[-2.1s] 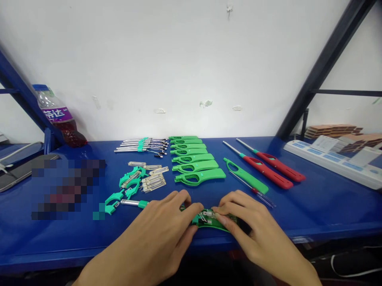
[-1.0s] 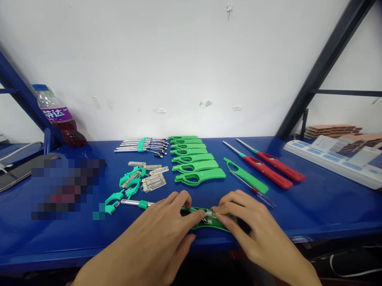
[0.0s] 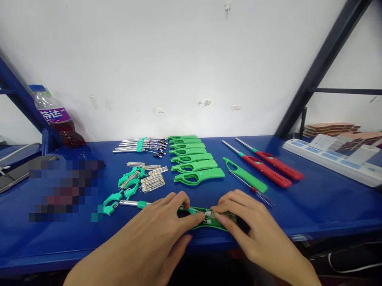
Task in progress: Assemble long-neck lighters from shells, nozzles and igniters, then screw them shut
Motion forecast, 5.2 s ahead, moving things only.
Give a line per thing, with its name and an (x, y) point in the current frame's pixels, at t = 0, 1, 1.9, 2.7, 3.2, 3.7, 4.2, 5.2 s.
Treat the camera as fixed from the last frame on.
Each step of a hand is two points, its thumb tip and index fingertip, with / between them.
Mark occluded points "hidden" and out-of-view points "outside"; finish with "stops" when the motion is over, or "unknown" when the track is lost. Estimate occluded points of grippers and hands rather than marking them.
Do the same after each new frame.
green long-neck lighter body with metal nozzle: (202, 218) (201, 218) (202, 218) (201, 211) (198, 212) (198, 213) (190, 215) (194, 214)
green lighter shell cover: (245, 176) (245, 176) (245, 176) (243, 173) (241, 170) (253, 159) (208, 206) (205, 211)
left hand: (180, 234)/(211, 214) (176, 230)/(204, 217) (171, 225)/(208, 220) (181, 216)/(202, 203) (165, 199)/(179, 196) (163, 198)/(174, 201) (163, 197)/(177, 180) (169, 206)/(180, 211)
right hand: (218, 212)/(213, 219) (218, 213)/(213, 220) (217, 214)/(212, 223) (246, 175)/(241, 170) (247, 173)/(238, 164) (253, 165)/(247, 152) (217, 214)/(206, 194) (208, 220)/(197, 200)

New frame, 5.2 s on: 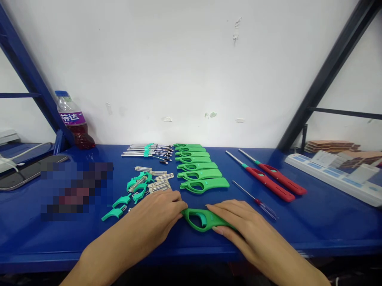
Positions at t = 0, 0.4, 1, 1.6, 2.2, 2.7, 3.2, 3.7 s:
green long-neck lighter body with metal nozzle: (200, 222) (200, 222) (197, 223) (202, 226) (206, 211) (209, 215) (205, 218) (207, 219)
green lighter shell cover: (212, 219) (212, 220) (210, 220) (214, 227) (221, 217) (224, 220) (218, 224) (220, 226)
left hand: (176, 212)/(186, 218) (176, 212)/(188, 218) (174, 211)/(180, 226) (181, 216)/(184, 227) (159, 191)/(168, 178) (186, 205)/(192, 205) (180, 203)/(192, 204) (180, 202)/(190, 211)
right hand: (215, 229)/(204, 208) (214, 232)/(202, 203) (209, 235)/(193, 214) (211, 238)/(199, 211) (217, 223)/(209, 204) (219, 227)/(212, 207) (216, 232)/(207, 205) (218, 232)/(208, 207)

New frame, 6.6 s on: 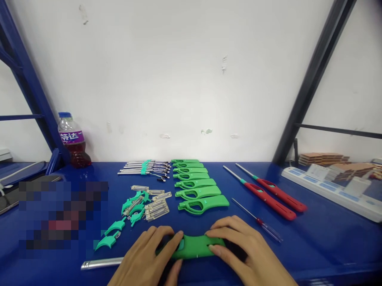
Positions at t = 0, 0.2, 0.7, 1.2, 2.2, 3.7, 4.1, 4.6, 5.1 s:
green long-neck lighter body with metal nozzle: (186, 248) (184, 250) (177, 249) (178, 251) (180, 250) (197, 252) stops
green lighter shell cover: (196, 246) (192, 249) (186, 248) (191, 249) (194, 248) (202, 251) stops
small screwdriver with clear and red handle: (259, 221) (259, 221) (259, 221) (259, 221) (259, 221) (310, 177) (240, 191) (230, 193) (229, 194)
right hand: (211, 243)/(205, 238) (211, 250)/(204, 245) (213, 248)/(203, 233) (215, 247)/(205, 233) (215, 248)/(205, 240) (311, 172)/(297, 142) (246, 168)/(249, 157) (235, 170)/(235, 160) (232, 171)/(234, 161)

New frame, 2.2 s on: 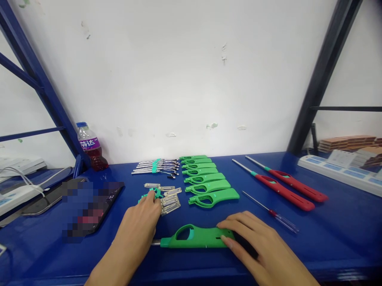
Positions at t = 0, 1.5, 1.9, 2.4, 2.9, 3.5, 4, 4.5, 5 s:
green long-neck lighter body with metal nozzle: (190, 239) (205, 241) (205, 241) (205, 241) (205, 241) (205, 241) (195, 240) stops
green lighter shell cover: (202, 237) (208, 239) (208, 239) (208, 239) (208, 239) (208, 239) (212, 236) (215, 238) (218, 237)
small screwdriver with clear and red handle: (272, 212) (315, 164) (241, 183) (232, 184) (230, 185) (228, 186) (229, 207) (240, 210) (234, 209)
tiny screw: hidden hidden (209, 215) (207, 215) (208, 216) (212, 217) (225, 228) hidden hidden
left hand: (143, 211)/(155, 212) (196, 211)/(199, 220) (204, 214)/(212, 224) (203, 216)/(210, 222) (203, 218)/(211, 224) (209, 218)/(214, 229) (218, 228)/(224, 236) (224, 228)/(229, 237) (221, 244)/(230, 230)
right hand: (225, 238)/(216, 231) (314, 159)/(300, 128) (247, 160)/(248, 148) (235, 163)/(234, 153) (233, 164)/(232, 153) (239, 165)/(222, 156) (230, 193)/(208, 185) (244, 201)/(225, 190) (226, 195)/(215, 188)

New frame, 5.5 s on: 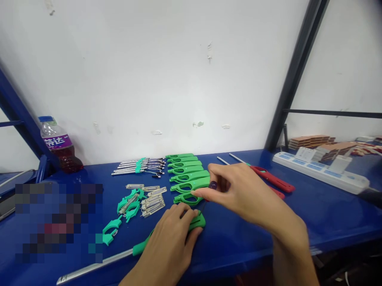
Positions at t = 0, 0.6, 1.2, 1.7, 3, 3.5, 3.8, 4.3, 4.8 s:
green long-neck lighter body with metal nozzle: (164, 234) (163, 242) stops
green lighter shell cover: (192, 223) (185, 233) (190, 236) stops
small screwdriver with clear and red handle: (211, 189) (203, 197) (204, 205) stops
left hand: (195, 226)/(201, 220) (196, 219)/(202, 237) (198, 219)/(204, 227) (197, 218)/(205, 226) (198, 221)/(204, 229) (199, 220)/(205, 232) stops
right hand: (192, 189)/(221, 193) (177, 192)/(216, 197) (189, 186)/(199, 194) (192, 187)/(209, 194) (202, 191)/(212, 194) (197, 194)/(206, 190) (199, 190)/(202, 200) (197, 189)/(194, 188) (193, 196)/(210, 194)

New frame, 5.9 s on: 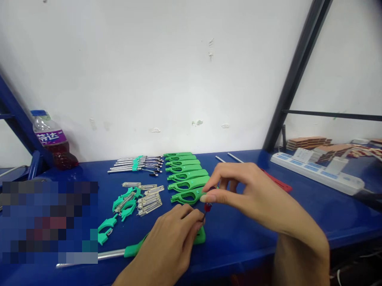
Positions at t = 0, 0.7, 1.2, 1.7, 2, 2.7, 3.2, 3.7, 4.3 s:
right hand: (197, 193)/(208, 201) (193, 194)/(213, 202) (197, 194)/(203, 199) (200, 190)/(195, 193) (192, 193)/(211, 197) (201, 194)/(198, 190) (195, 195)/(205, 197) (199, 197)/(208, 202) (193, 194)/(211, 201)

